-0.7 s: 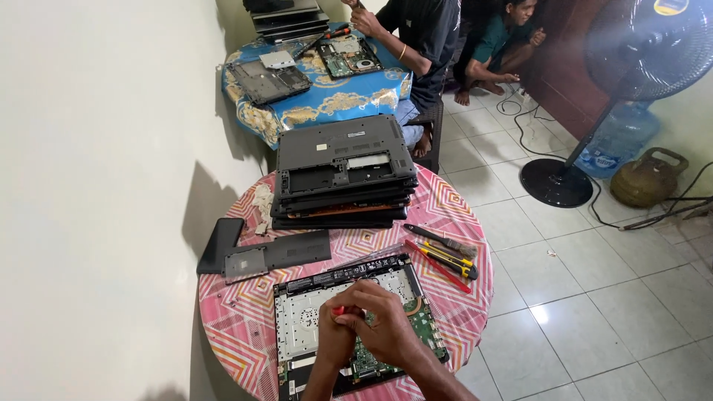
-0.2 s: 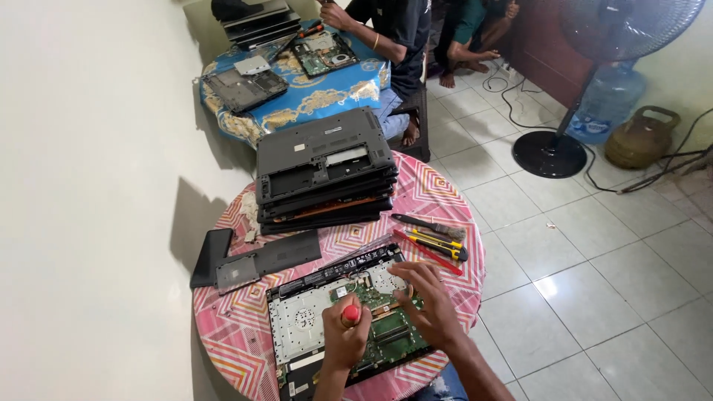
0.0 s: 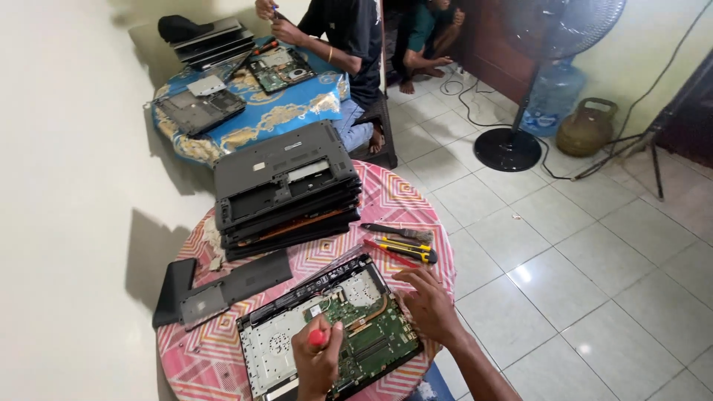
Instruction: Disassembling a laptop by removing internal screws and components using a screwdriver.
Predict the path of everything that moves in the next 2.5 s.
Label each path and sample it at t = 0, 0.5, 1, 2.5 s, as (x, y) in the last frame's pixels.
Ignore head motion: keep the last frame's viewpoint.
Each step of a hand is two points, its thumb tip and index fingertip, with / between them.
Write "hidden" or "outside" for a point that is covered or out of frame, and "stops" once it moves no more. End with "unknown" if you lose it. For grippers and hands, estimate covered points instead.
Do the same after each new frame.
red-handled screwdriver: (319, 338) (211, 349) (218, 366) (221, 368)
left hand: (340, 327)/(332, 346) (210, 325)/(222, 345) (212, 343)/(221, 351) (214, 346)/(223, 358)

